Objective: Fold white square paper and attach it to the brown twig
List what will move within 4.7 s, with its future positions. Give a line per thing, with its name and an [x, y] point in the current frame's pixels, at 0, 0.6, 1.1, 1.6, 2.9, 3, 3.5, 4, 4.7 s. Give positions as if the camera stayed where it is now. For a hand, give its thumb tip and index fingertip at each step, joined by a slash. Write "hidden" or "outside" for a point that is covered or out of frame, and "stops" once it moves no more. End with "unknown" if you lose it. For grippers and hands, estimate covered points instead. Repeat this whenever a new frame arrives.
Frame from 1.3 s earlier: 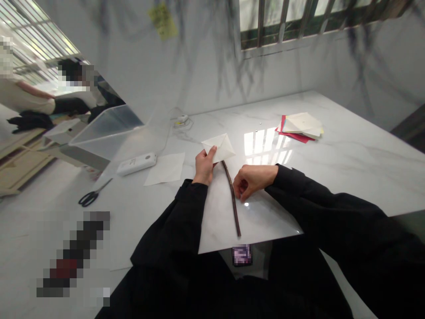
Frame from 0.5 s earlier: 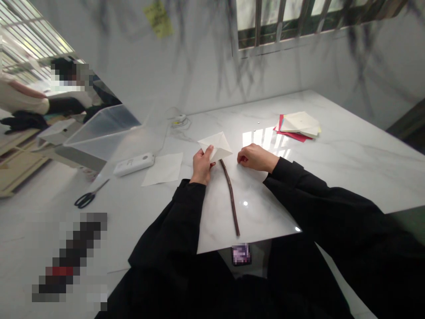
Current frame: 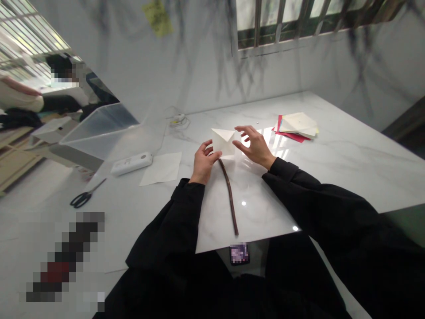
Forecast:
white square paper: [224, 143] [232, 145] [231, 144] [233, 151] [231, 142] [231, 142] [227, 142] stops
left hand: [223, 153]/[215, 141] [228, 150]/[222, 141] [224, 148]/[219, 140] [231, 157]/[218, 134] [218, 150]/[216, 142] [218, 149]/[218, 146] [216, 147]/[212, 139] [212, 143]/[210, 137] [212, 143]/[210, 135]
right hand: [234, 143]/[233, 130] [242, 143]/[238, 134] [242, 146]/[238, 134] [244, 140]/[244, 138] [246, 140]/[241, 132] [244, 140]/[240, 132] [242, 136]/[238, 133] [242, 136]/[239, 132] [240, 138]/[240, 137]

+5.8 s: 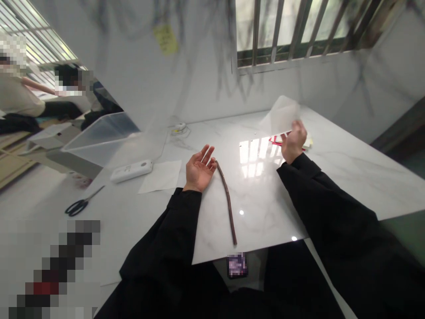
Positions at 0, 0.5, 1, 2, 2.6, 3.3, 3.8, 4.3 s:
white square paper: [282, 116] [291, 134] stops
white square paper: [162, 176] [162, 176] [162, 176] [178, 183] [224, 150] [228, 157] [229, 160] [231, 160]
left hand: [203, 153]/[209, 146] [203, 155]/[208, 149] [215, 160]/[217, 155] [176, 191]/[172, 178] [216, 149]/[210, 150] [226, 157]/[218, 153] [227, 159]/[220, 155] [229, 160]/[222, 156]
right hand: [291, 119]/[287, 111] [279, 144]/[286, 136] [242, 161]/[237, 152] [240, 161]/[237, 160] [239, 154]/[237, 157] [235, 148]/[241, 155] [232, 158]/[232, 160] [231, 159]/[233, 162]

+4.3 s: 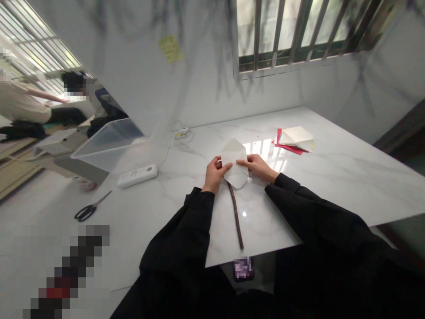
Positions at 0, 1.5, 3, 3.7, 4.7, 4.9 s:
white square paper: [235, 163] [236, 161] [236, 164] [240, 159] [240, 154] [241, 154]
left hand: [233, 163]/[226, 159] [233, 161]/[231, 161] [227, 158]/[225, 160] [232, 163]/[227, 150] [243, 169]/[239, 166] [246, 173]/[241, 170]
right hand: [236, 162]/[237, 165] [236, 161]/[237, 164] [233, 167]/[235, 167] [240, 155]/[240, 156] [238, 158]/[239, 160] [238, 159]/[238, 160]

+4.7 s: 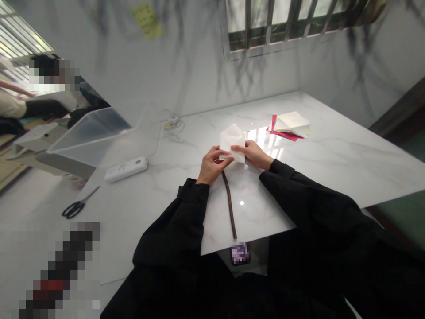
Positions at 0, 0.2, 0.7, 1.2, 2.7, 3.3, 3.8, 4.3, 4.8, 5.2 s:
left hand: [235, 158]/[231, 156] [238, 162]/[234, 160] [236, 160]/[231, 158] [235, 159]/[230, 159] [227, 152]/[222, 153] [229, 154]/[224, 155] [233, 157]/[228, 157] [233, 156]/[229, 155] [233, 155]/[225, 143] [230, 154]/[212, 136]

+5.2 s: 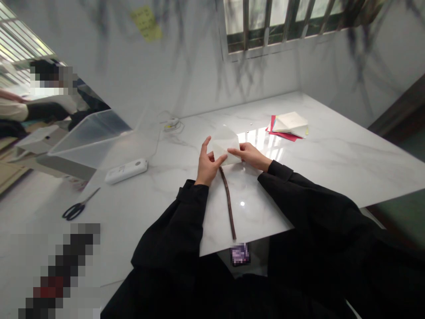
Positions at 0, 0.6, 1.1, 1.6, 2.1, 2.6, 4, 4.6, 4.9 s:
white square paper: [226, 144] [218, 143] [216, 142] [220, 143] [226, 147] [225, 145] [232, 138] stops
left hand: [229, 155]/[211, 137] [220, 150]/[217, 147] [219, 149]/[215, 147] [222, 150]/[219, 150] [227, 154]/[226, 153] [227, 153]/[224, 155] [220, 149]/[216, 148] [227, 152]/[220, 151] [228, 154]/[220, 150]
right hand: [226, 149]/[230, 156] [226, 154]/[232, 156] [226, 155]/[231, 162] [225, 154]/[230, 160] [233, 138]/[234, 154] [225, 154]/[229, 158] [230, 146]/[234, 148] stops

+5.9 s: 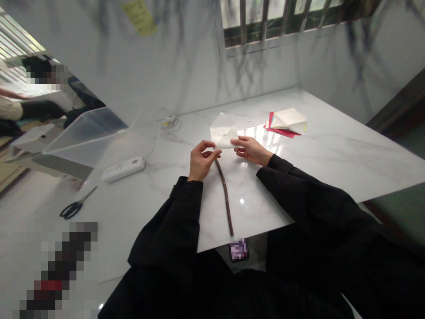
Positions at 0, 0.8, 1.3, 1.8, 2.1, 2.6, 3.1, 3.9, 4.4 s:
white square paper: [224, 131] [226, 129] [224, 130] [225, 128] [226, 128] [226, 132] [227, 133] [222, 138] [222, 140]
left hand: [224, 150]/[215, 148] [223, 148]/[213, 149] [222, 150]/[214, 150] [223, 150]/[215, 151] [220, 148]/[212, 148] [218, 146]/[211, 144] [218, 144]/[215, 151] [224, 151]/[220, 150] [224, 151]/[221, 151]
right hand: [229, 141]/[232, 142] [229, 142]/[231, 143] [229, 139]/[232, 142] [229, 141]/[231, 141] [229, 142]/[231, 142] [227, 145]/[229, 147] [227, 144]/[228, 145] [224, 150]/[227, 153] [224, 150]/[228, 154]

